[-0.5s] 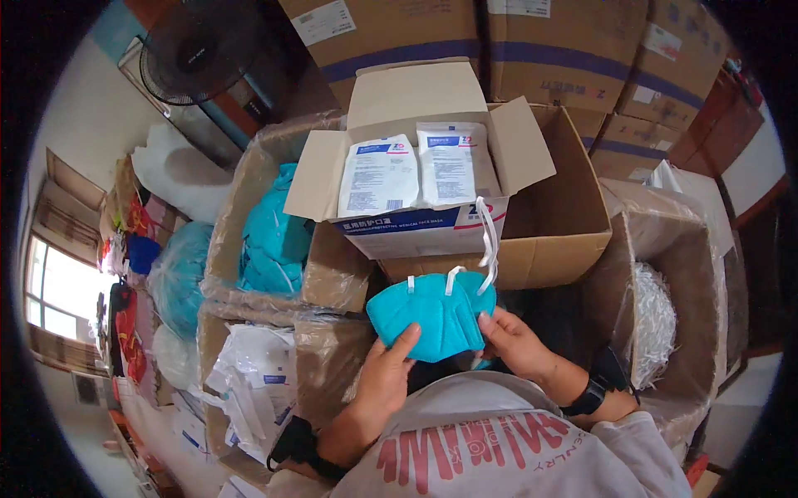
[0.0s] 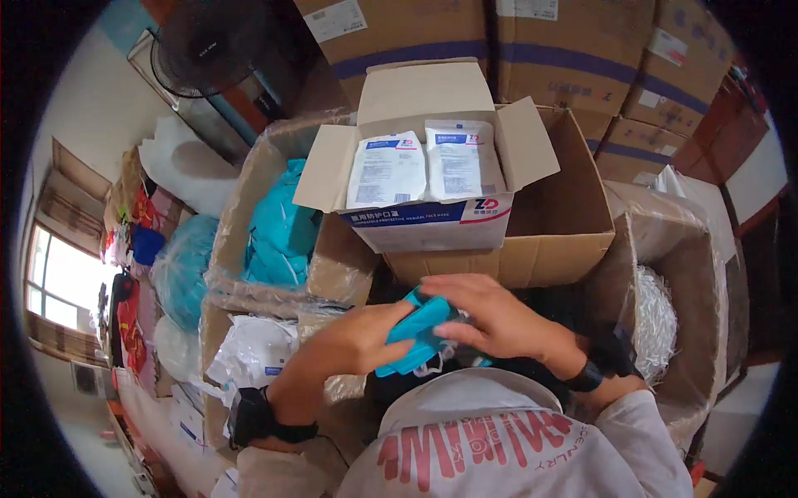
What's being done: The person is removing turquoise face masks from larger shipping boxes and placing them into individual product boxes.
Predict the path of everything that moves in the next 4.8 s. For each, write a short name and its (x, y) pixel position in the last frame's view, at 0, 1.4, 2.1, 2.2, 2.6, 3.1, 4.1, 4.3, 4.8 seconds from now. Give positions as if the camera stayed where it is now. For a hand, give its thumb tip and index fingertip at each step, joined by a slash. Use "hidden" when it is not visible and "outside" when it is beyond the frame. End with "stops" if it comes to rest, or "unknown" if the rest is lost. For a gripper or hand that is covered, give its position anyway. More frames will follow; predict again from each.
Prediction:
bunch of turquoise face masks with white straps: (415, 334) (364, 299) (393, 378) (405, 362) hidden hidden (324, 261) (317, 263) (281, 272)
left hand: (407, 339)/(406, 317) (355, 231)/(360, 234) (417, 338)/(432, 331) (418, 316)/(434, 301) (452, 400)/(452, 404) (441, 398)/(441, 402) (280, 175)/(297, 202) (271, 186)/(288, 209) (230, 208)/(249, 220)
right hand: (446, 322)/(438, 299) (468, 300)/(463, 314) (455, 318)/(455, 328) (440, 333)/(445, 337) (463, 401)/(470, 396) (590, 345)/(594, 356) (422, 326)/(404, 343) (419, 317)/(406, 327) (412, 330)/(406, 343)

